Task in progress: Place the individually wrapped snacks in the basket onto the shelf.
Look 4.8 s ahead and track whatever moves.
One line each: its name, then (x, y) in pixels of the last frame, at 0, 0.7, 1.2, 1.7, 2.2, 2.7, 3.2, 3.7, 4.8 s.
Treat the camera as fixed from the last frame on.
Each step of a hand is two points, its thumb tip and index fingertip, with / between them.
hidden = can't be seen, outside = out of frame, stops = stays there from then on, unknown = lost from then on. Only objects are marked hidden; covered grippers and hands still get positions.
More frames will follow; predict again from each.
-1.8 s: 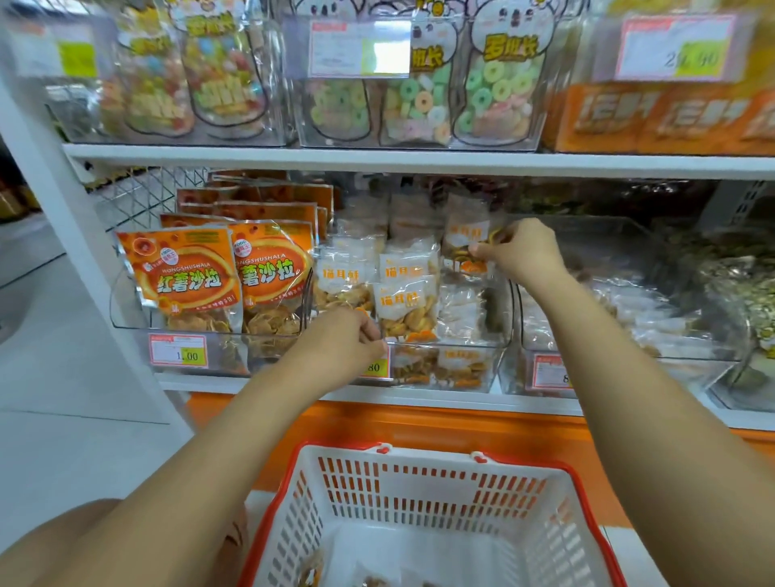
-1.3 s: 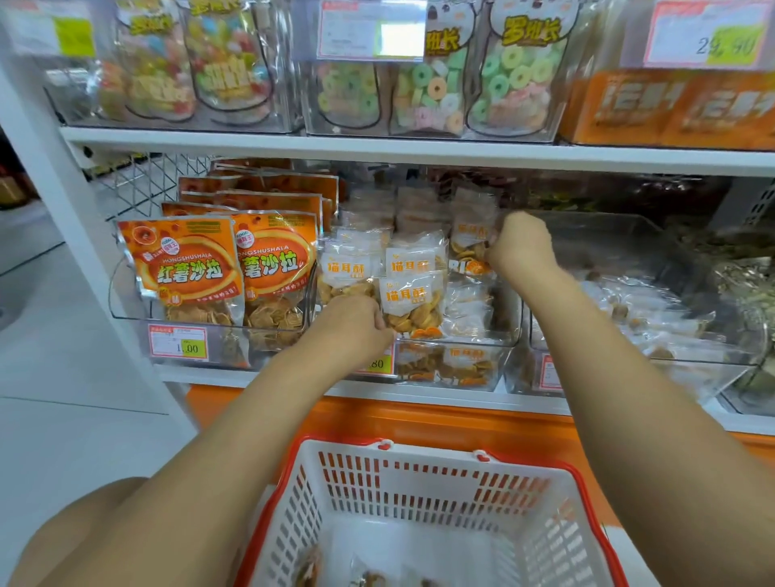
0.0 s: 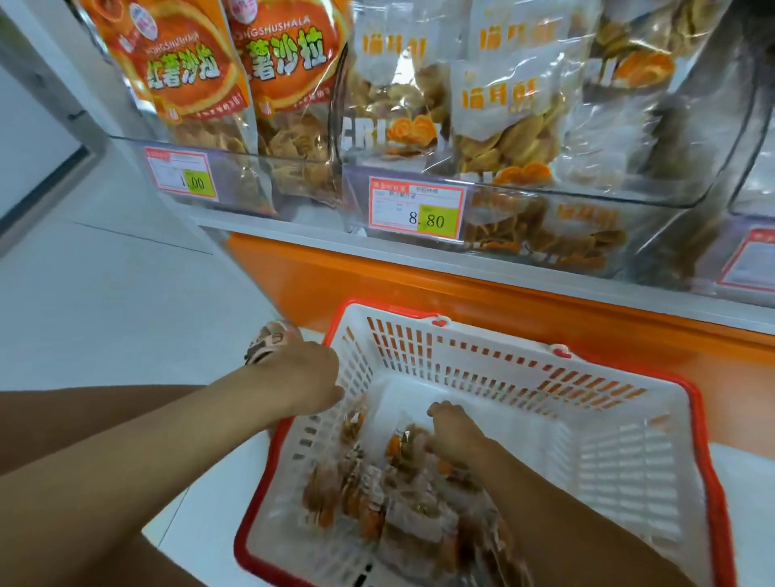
clear snack packet with orange print: (406, 445) (405, 430) (469, 422) (734, 113) outside outside (649, 16) (625, 31) (652, 36)
left hand: (340, 382)/(305, 367) (345, 390)/(322, 389) (445, 408)/(430, 394) (515, 254)/(517, 233) (491, 186)/(469, 210) (502, 168)/(472, 195) (538, 117)/(513, 122) (529, 132)/(515, 126) unknown
right hand: (429, 438)/(431, 413) (412, 430)/(407, 413) (456, 383)/(453, 350) (651, 157)/(692, 136) (653, 24)/outside (667, 33)/outside (647, 52)/(685, 7) (725, 24)/outside (388, 411)/(369, 376)

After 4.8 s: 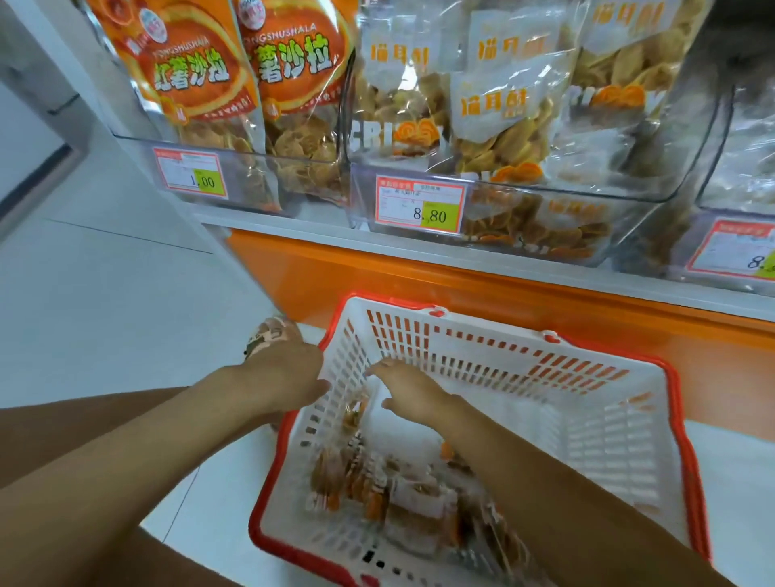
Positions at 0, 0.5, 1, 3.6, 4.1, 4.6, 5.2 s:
clear snack packet with orange print: (355, 409) (375, 409) (422, 323) (654, 59) (653, 95) stops
clear snack packet with orange print: (452, 454) (452, 454) (452, 454) (452, 454) (452, 454) (452, 454) (445, 408)
right hand: (388, 399)/(369, 367) (384, 408)/(381, 399) (435, 331)/(422, 319) (564, 140)/(561, 132) (507, 257)/(536, 295) (475, 451)/(485, 423) (444, 427)/(461, 404)

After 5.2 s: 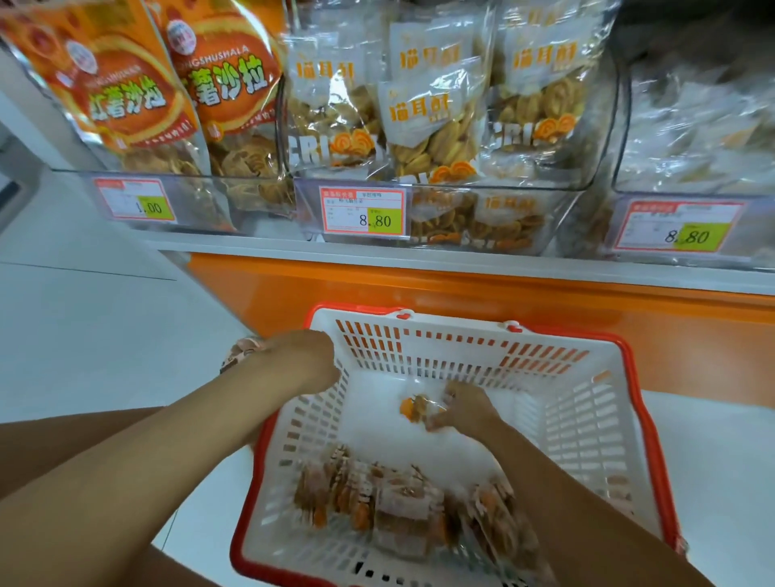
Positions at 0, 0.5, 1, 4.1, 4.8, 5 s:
clear snack packet with orange print: (424, 408) (426, 337) (587, 6) (541, 32) stops
clear snack packet with orange print: (406, 518) (406, 518) hidden (404, 238) outside (568, 80)
left hand: (338, 366)/(319, 369) (421, 349)/(410, 336) (417, 156)/(413, 151) (383, 259)/(389, 267) (470, 12)/(454, 101) (456, 143)/(432, 179)
right hand: (425, 427)/(440, 403) (446, 348)/(451, 312) (580, 19)/outside (442, 263)/(418, 226) outside (562, 69)/(588, 41)

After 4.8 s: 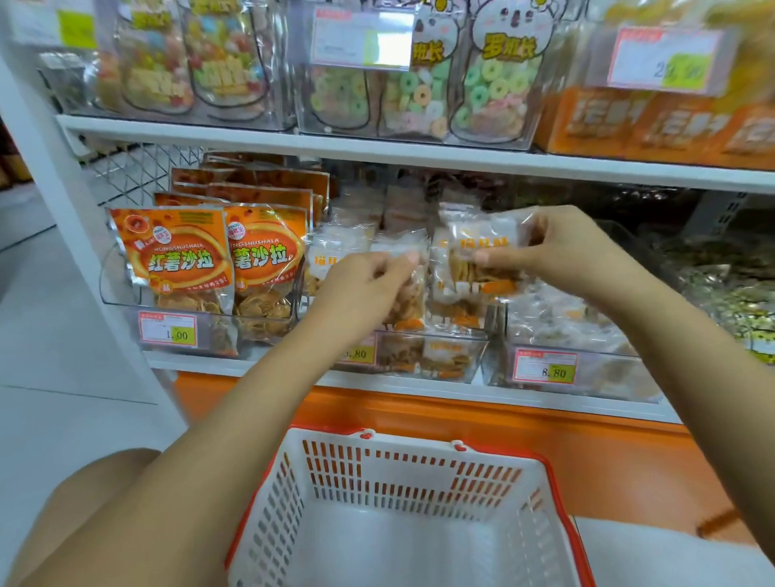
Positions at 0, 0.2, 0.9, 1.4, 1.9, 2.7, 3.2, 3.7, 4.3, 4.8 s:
clear snack packet with orange print: (484, 254) (467, 286) (461, 303) (462, 303) (459, 309) (458, 294) stops
clear snack packet with orange print: outside outside outside outside outside outside outside outside (514, 368) (594, 240)
left hand: (417, 256)/(409, 289) (410, 309)/(395, 328) (443, 309)/(426, 308) (430, 315)/(414, 327) (434, 331)/(422, 335) (288, 494)/(266, 484) unknown
right hand: (466, 259)/(519, 263) (463, 282)/(475, 270) (465, 310)/(463, 279) (445, 286)/(451, 267) (454, 296)/(469, 280) (364, 541)/(378, 540) outside/(263, 575) (311, 577)/(312, 554) (496, 379)/(513, 389) (584, 263)/(594, 273)

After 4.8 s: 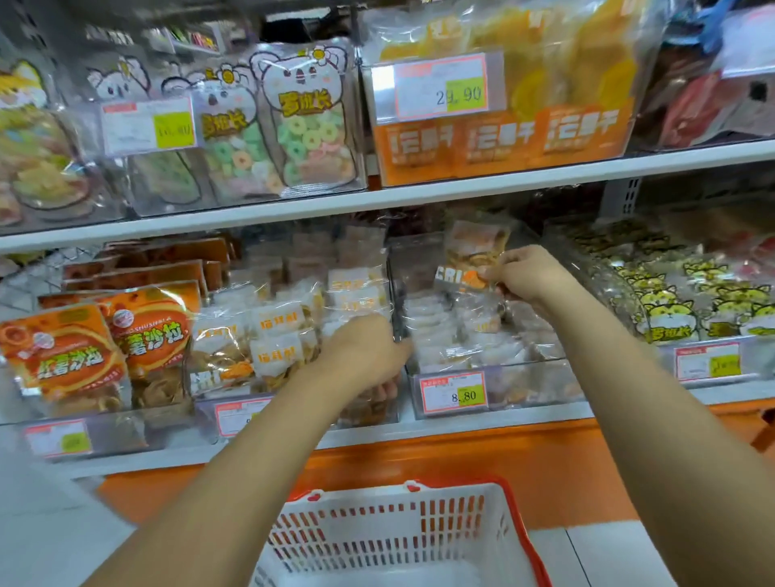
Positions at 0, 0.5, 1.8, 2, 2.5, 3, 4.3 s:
clear snack packet with orange print: (472, 254) (420, 246) stops
clear snack packet with orange print: outside outside outside outside outside (438, 568) (456, 310)
left hand: (409, 339)/(396, 377) (416, 343)/(405, 381) (301, 501)/(289, 539) (235, 585)/(221, 579) outside (312, 552)/(296, 551) (387, 314)/(390, 342)
right hand: (480, 275)/(489, 283) (427, 244)/(441, 248) (386, 423)/(416, 442) outside outside (415, 580)/outside (464, 308)/(467, 311)

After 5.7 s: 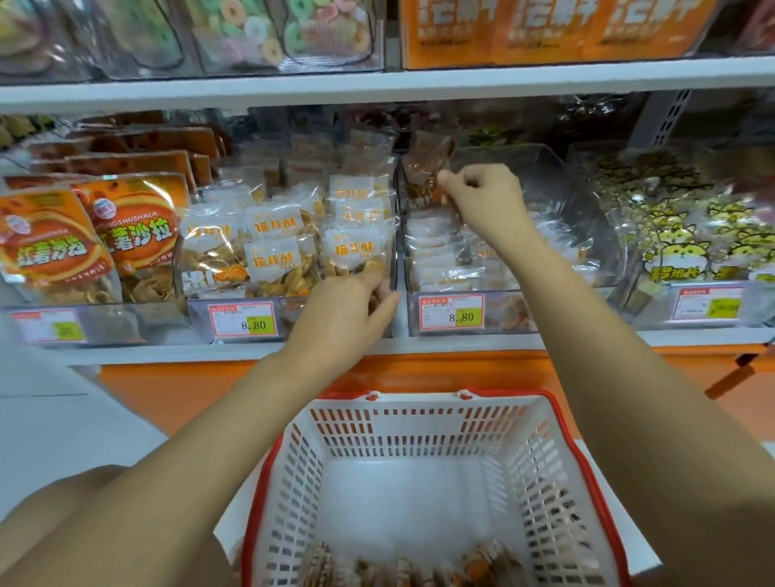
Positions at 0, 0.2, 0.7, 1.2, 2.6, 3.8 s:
clear snack packet with orange print: (481, 565) (481, 565) (481, 565) outside (453, 172) (435, 167)
left hand: (398, 287)/(388, 306) (375, 369)/(349, 400) (301, 496)/(282, 518) (300, 479)/(287, 487) (395, 252)/(396, 275) (400, 252)/(397, 274)
right hand: (443, 171)/(450, 203) (406, 280)/(444, 314) (485, 532)/(466, 499) outside/(476, 566) (451, 189)/(464, 182) (425, 173)/(441, 174)

